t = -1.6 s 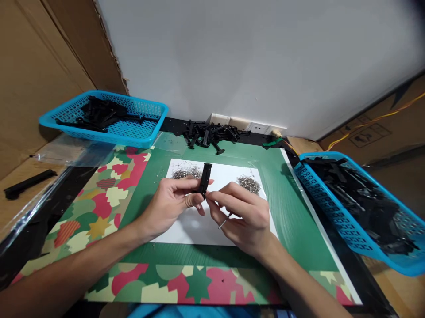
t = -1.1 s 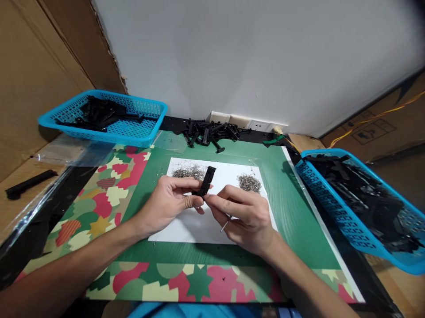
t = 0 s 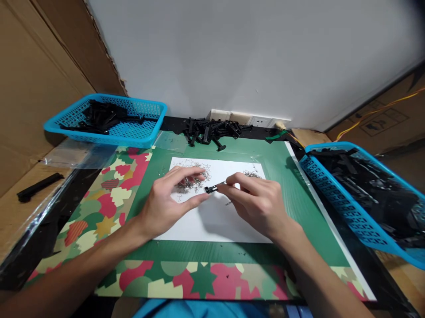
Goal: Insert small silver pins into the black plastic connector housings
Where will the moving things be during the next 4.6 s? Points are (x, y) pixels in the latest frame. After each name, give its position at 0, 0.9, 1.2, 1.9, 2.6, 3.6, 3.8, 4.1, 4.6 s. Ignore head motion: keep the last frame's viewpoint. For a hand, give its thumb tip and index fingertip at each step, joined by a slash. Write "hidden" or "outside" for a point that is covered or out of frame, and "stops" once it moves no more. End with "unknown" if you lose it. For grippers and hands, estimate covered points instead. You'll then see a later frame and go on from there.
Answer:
black plastic connector housing: (215, 187) (213, 190) (208, 195) (209, 195) (209, 194) (379, 151) hidden hidden hidden
left hand: (208, 194)/(207, 172) (202, 197)/(206, 192) (203, 198)/(205, 197) (205, 199)/(206, 199) (205, 199)/(205, 199) (202, 198)/(208, 191) (202, 197)/(208, 192) (199, 194)/(210, 193) (193, 186)/(202, 188)
right hand: (232, 186)/(222, 190) (231, 184)/(217, 185) (211, 184)/(216, 190) (207, 183)/(214, 191) (214, 183)/(215, 187) (390, 155)/(384, 158) (361, 138)/(363, 141) (261, 136)/(263, 136) (239, 136)/(243, 130)

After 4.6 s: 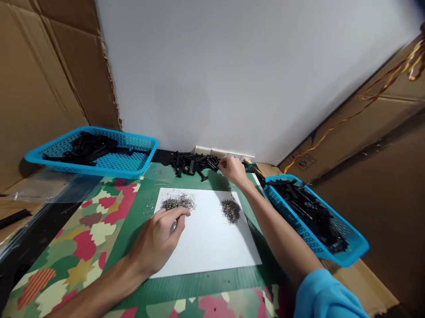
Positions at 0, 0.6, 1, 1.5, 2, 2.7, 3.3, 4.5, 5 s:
black plastic connector housing: hidden hidden (201, 218) (203, 236) (196, 226) (192, 221) (187, 217) (198, 202) (195, 206)
left hand: (183, 215)/(190, 217) (184, 212)/(192, 206) (196, 222)/(200, 218) (199, 239)/(197, 245) (194, 224)/(200, 218) (194, 222)/(197, 221) (191, 216)/(190, 221) (193, 218)/(191, 208) (194, 221)/(188, 221)
right hand: (219, 169)/(221, 164) (221, 172)/(223, 170) (217, 220)/(213, 224) (202, 202)/(200, 204) (205, 200)/(204, 203) (201, 214)/(199, 218) (196, 220)/(192, 219) (204, 214)/(199, 215) (201, 220)/(193, 222)

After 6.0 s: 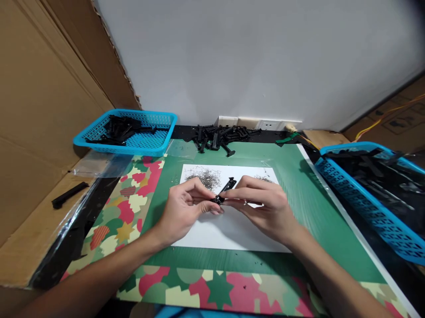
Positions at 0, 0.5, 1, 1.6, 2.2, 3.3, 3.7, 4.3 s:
black plastic connector housing: (225, 190) (220, 200) (226, 198) (220, 204) (219, 203) (388, 153) hidden hidden
left hand: (222, 204)/(211, 199) (220, 205)/(221, 197) (220, 208)/(219, 203) (218, 208)/(218, 206) (217, 206)/(218, 208) (219, 213)/(229, 212) (218, 212)/(228, 216) (217, 208)/(223, 214)
right hand: (231, 200)/(222, 198) (233, 198)/(224, 200) (241, 186)/(229, 184) (220, 188)/(221, 194) (221, 194)/(220, 205) (384, 159)/(380, 158) (295, 146)/(296, 145) unknown

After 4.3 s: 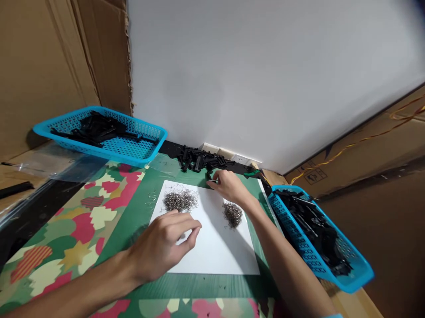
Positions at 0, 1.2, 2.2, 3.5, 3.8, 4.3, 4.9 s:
black plastic connector housing: hidden (184, 192) (187, 202) (196, 205) (196, 205) (197, 205) (199, 210)
left hand: (197, 228)/(200, 234) (187, 193)/(190, 199) (193, 204)/(191, 194) (205, 221)/(198, 198) (205, 222)/(199, 194) (204, 224)/(200, 196) (204, 227)/(201, 205)

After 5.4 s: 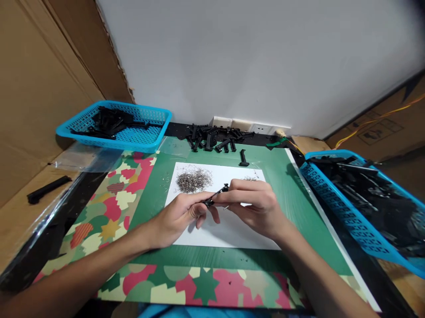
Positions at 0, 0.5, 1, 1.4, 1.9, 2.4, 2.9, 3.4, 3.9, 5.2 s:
black plastic connector housing: (216, 195) (218, 194) (217, 198) (213, 202) (213, 202) (212, 203) (221, 192) (285, 183) outside hidden
black plastic connector housing: (243, 158) (243, 158) (243, 158) (243, 158) (243, 158) (243, 158) (243, 158) (243, 158) (243, 158) (201, 191)
left hand: (209, 204)/(223, 200) (209, 203)/(212, 193) (209, 207)/(214, 202) (208, 207)/(212, 207) (209, 208)/(210, 210) (209, 208)/(206, 214) (208, 200)/(210, 190) (209, 209)/(216, 198) (208, 215)/(220, 208) (204, 194)/(210, 184)
right hand: (224, 197)/(215, 202) (225, 192)/(220, 190) (234, 179)/(230, 183) (216, 190)/(215, 195) (216, 191)/(216, 197) (216, 194)/(214, 203) (240, 182)/(226, 183) (295, 185)/(289, 187) outside (206, 206)/(198, 201)

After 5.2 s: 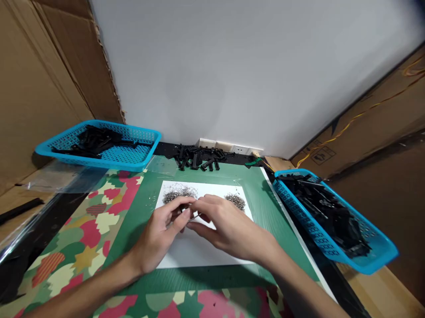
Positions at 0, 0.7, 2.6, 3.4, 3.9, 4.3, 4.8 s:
black plastic connector housing: (187, 208) (178, 179) hidden hidden (188, 193) (188, 193) (191, 196)
thin silver pin: hidden (194, 205) hidden hidden (199, 211) stops
left hand: (190, 210)/(196, 201) (178, 190)/(183, 192) unknown
right hand: (192, 222)/(185, 217) (199, 204)/(193, 206) unknown

